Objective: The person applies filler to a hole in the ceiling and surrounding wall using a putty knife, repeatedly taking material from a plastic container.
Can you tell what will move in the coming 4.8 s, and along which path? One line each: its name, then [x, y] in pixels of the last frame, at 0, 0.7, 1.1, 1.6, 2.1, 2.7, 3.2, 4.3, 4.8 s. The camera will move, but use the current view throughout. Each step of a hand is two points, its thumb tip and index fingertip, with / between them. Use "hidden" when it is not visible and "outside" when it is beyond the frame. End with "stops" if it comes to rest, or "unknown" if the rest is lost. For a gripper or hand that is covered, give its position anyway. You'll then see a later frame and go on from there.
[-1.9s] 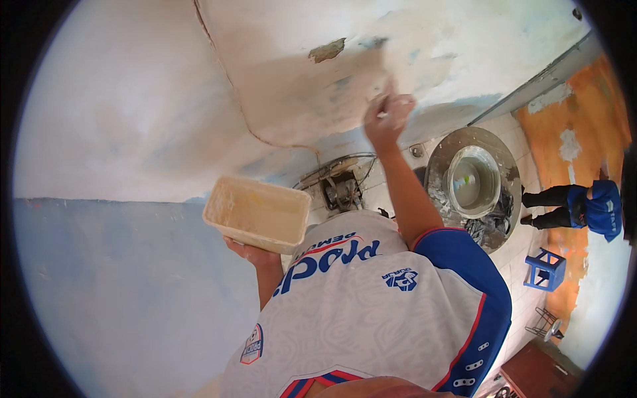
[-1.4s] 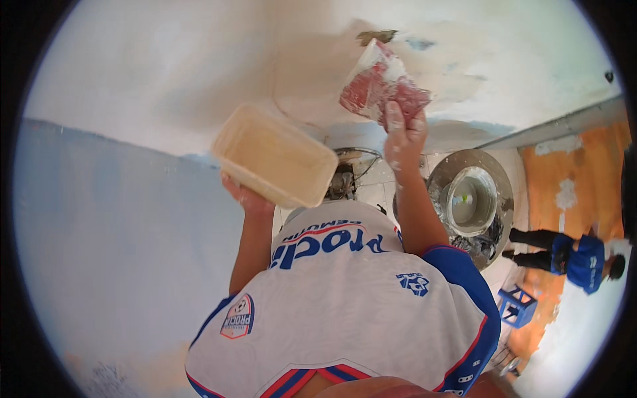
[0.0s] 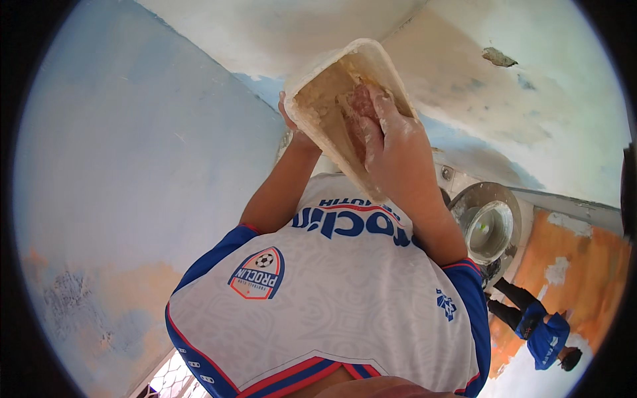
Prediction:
cream plastic container: [348, 111] [344, 101] [340, 99] [335, 96] [334, 104] [329, 95] [358, 109] [347, 115] [348, 119]
red putty scraper: [362, 105] [354, 84] [340, 85] [336, 88] [321, 104] [348, 108] [468, 110] [504, 111] [531, 119]
left hand: [287, 89]/[324, 74] [274, 87]/[318, 63] [270, 85]/[312, 61] [271, 83]/[310, 62] [272, 86]/[308, 66] [268, 89]/[306, 68] [299, 86]/[333, 74] [293, 94]/[325, 80] unknown
right hand: [369, 124]/[369, 91] [362, 99]/[366, 69] [353, 104]/[345, 79] [346, 105]/[342, 81] [337, 114]/[332, 89] [373, 104]/[374, 75] [470, 123]/[473, 111] [489, 108]/[485, 118] [511, 110]/[507, 118]

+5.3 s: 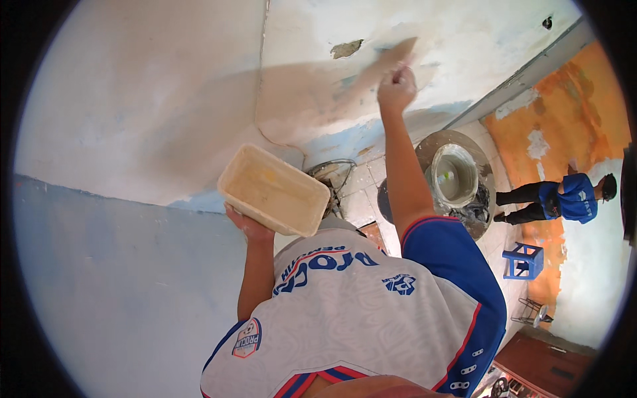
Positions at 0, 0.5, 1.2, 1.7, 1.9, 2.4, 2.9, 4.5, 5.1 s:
cream plastic container: [274, 190] [275, 187] [309, 199] [311, 191] [298, 205] [263, 279] [239, 294] [289, 251] [244, 216]
red putty scraper: [405, 63] [387, 83] [393, 113] [370, 213] [361, 239] [323, 311] [308, 324] [329, 228] [352, 113]
left hand: [225, 203]/[240, 176] [227, 202]/[244, 176] [261, 223]/[268, 188] [265, 235]/[266, 192] [254, 249]/[255, 210] [220, 310]/[221, 274] [203, 328]/[199, 287] [240, 261]/[256, 236] [198, 230]/[209, 203]
right hand: [391, 68]/[392, 76] [370, 89]/[371, 98] [411, 128]/[413, 113] [386, 214]/[387, 210] [382, 238]/[378, 238] [336, 303]/[321, 280] [310, 310]/[288, 298] [348, 223]/[331, 211] [341, 130]/[344, 137]

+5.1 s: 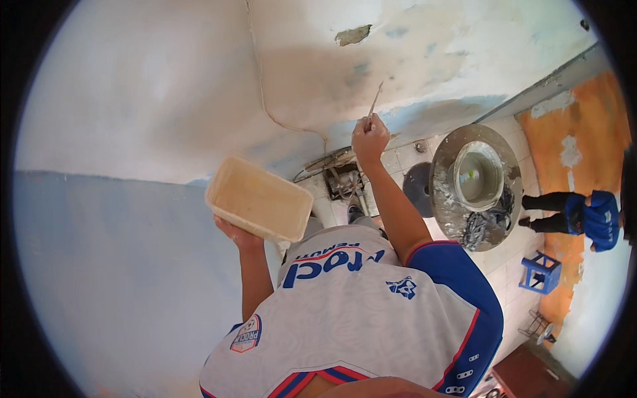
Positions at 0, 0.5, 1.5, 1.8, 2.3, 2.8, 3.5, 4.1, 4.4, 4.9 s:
cream plastic container: [259, 200] [217, 199] [227, 203] [225, 198] [233, 196] [241, 194] [253, 192] [276, 207] [285, 219] [334, 223]
red putty scraper: [375, 101] [360, 90] [372, 104] [345, 111] [374, 103] [380, 96] [349, 103] [361, 80] [359, 132] [438, 191]
left hand: [213, 211]/[226, 186] [182, 207]/[195, 184] [194, 205]/[208, 186] [194, 204]/[208, 183] [200, 199]/[214, 180] unknown
right hand: [363, 119]/[365, 126] [347, 98]/[349, 102] [362, 104]/[359, 115] [332, 115]/[337, 125] [361, 106]/[363, 116] [367, 101]/[369, 110] [336, 110]/[343, 120] [348, 92]/[355, 99] [359, 147]/[363, 145] [440, 206]/[443, 206]

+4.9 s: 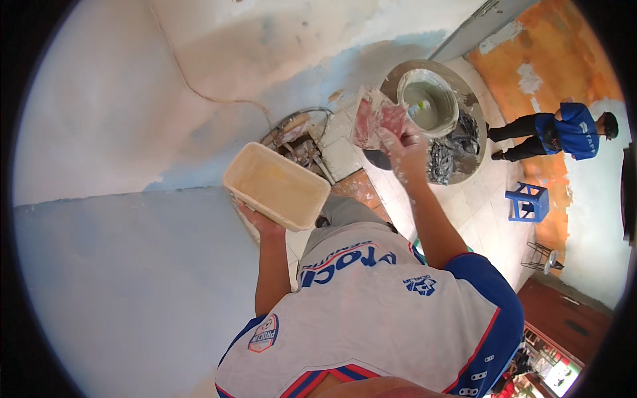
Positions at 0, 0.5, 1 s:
cream plastic container: [276, 186] [354, 190] [430, 176]
red putty scraper: [377, 119] [401, 179] [450, 174]
left hand: [237, 197]/[251, 172] [307, 192]/[327, 167] [391, 180]/[401, 154]
right hand: [381, 131]/[385, 131] [422, 183]/[429, 174] [472, 152]/[469, 151]

